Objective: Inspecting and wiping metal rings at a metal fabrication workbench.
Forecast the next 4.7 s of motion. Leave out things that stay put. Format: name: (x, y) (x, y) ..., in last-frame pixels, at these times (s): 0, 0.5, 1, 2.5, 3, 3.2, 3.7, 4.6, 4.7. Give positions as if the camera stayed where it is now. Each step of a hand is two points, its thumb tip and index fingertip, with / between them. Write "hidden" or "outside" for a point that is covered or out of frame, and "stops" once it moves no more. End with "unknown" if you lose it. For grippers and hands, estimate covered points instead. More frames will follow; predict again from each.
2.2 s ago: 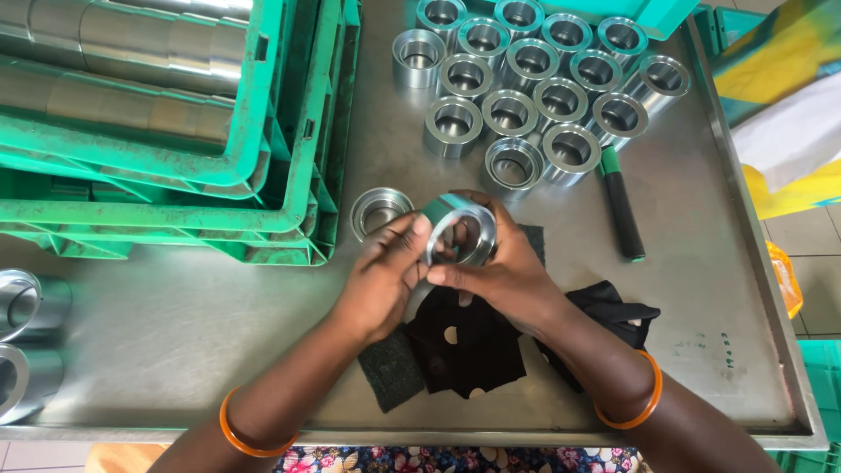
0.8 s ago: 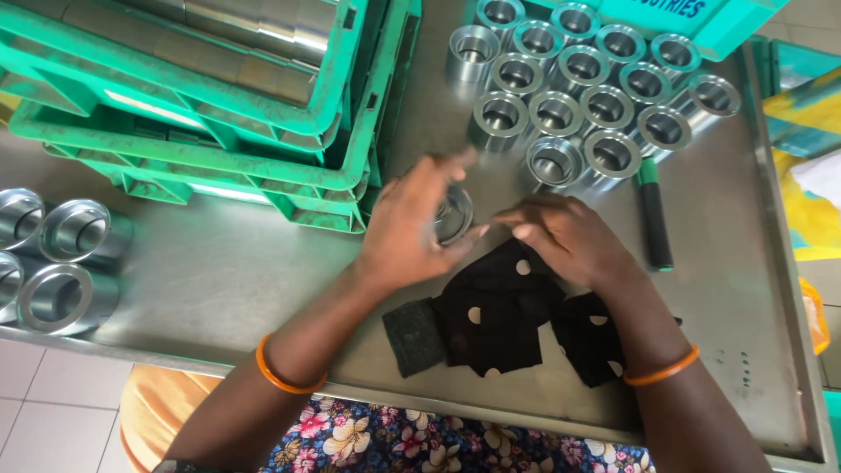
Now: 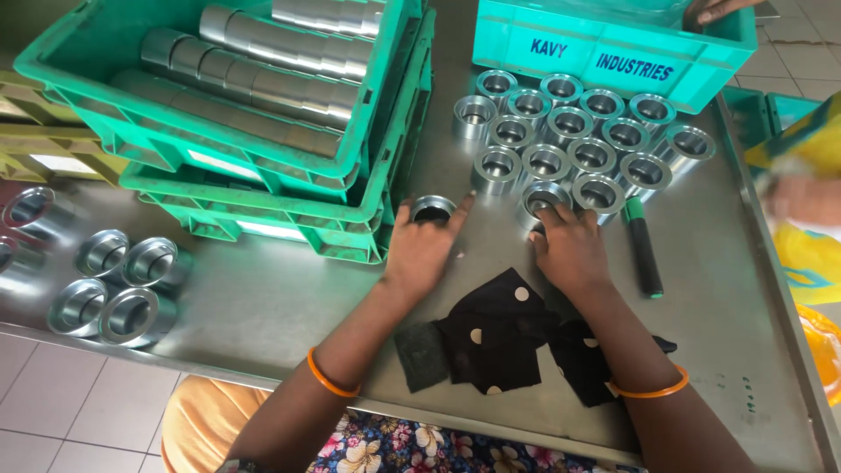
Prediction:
shiny metal ring: (432, 213) (463, 210) outside hidden hidden hidden hidden hidden hidden
shiny metal ring: hidden (469, 235) outside hidden hidden hidden hidden hidden hidden
shiny metal ring: (544, 205) (544, 205) (546, 223) (500, 241) (507, 240) (508, 242) (502, 241) (490, 235) (474, 231)
left hand: (453, 245)/(469, 193) (483, 228)/(470, 175) outside (501, 271)/(508, 252) (506, 271)/(512, 247) (506, 273)/(509, 248) (498, 255)/(506, 242) (454, 208)/(488, 221) (438, 203)/(481, 217)
right hand: (535, 239)/(540, 211) (531, 241)/(537, 216) (536, 250)/(541, 225) (513, 232)/(498, 206) (505, 236)/(498, 198) (504, 234)/(501, 201) (517, 233)/(507, 196) (486, 255)/(493, 214) (484, 263)/(483, 213)

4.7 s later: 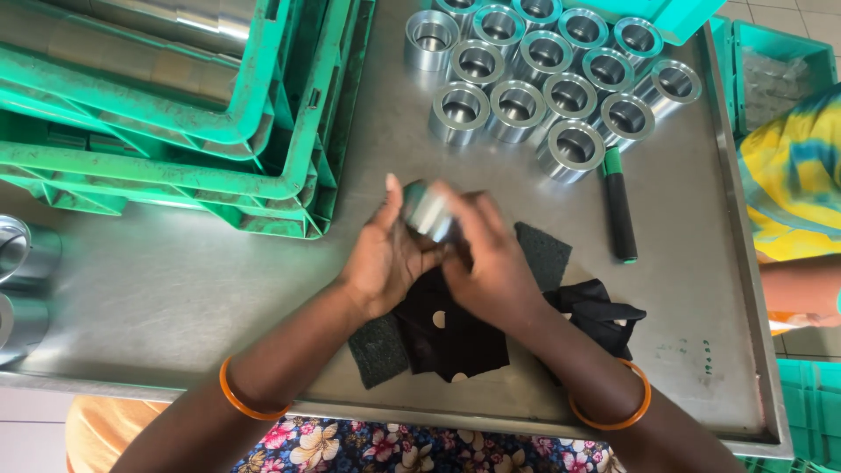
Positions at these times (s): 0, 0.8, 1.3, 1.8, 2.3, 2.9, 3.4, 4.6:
shiny metal ring: (430, 212) (414, 229) (395, 199) stops
shiny metal ring: (573, 150) (573, 150) (530, 179) (497, 224) (482, 213) (475, 216) (465, 219) (471, 278)
left hand: (383, 179)/(438, 194) (430, 226)/(402, 148) (449, 215)/(424, 149) (486, 270)/(489, 240) (482, 269)/(483, 224) (480, 269)/(477, 215) (481, 290)/(494, 257) (490, 315)/(491, 274)
right hand: (443, 258)/(441, 196) (499, 205)/(488, 216) (535, 193)/(540, 145) (490, 211)/(486, 175) (485, 213)/(472, 179) (467, 223)/(458, 195) (440, 233)/(479, 163) (496, 184)/(501, 179)

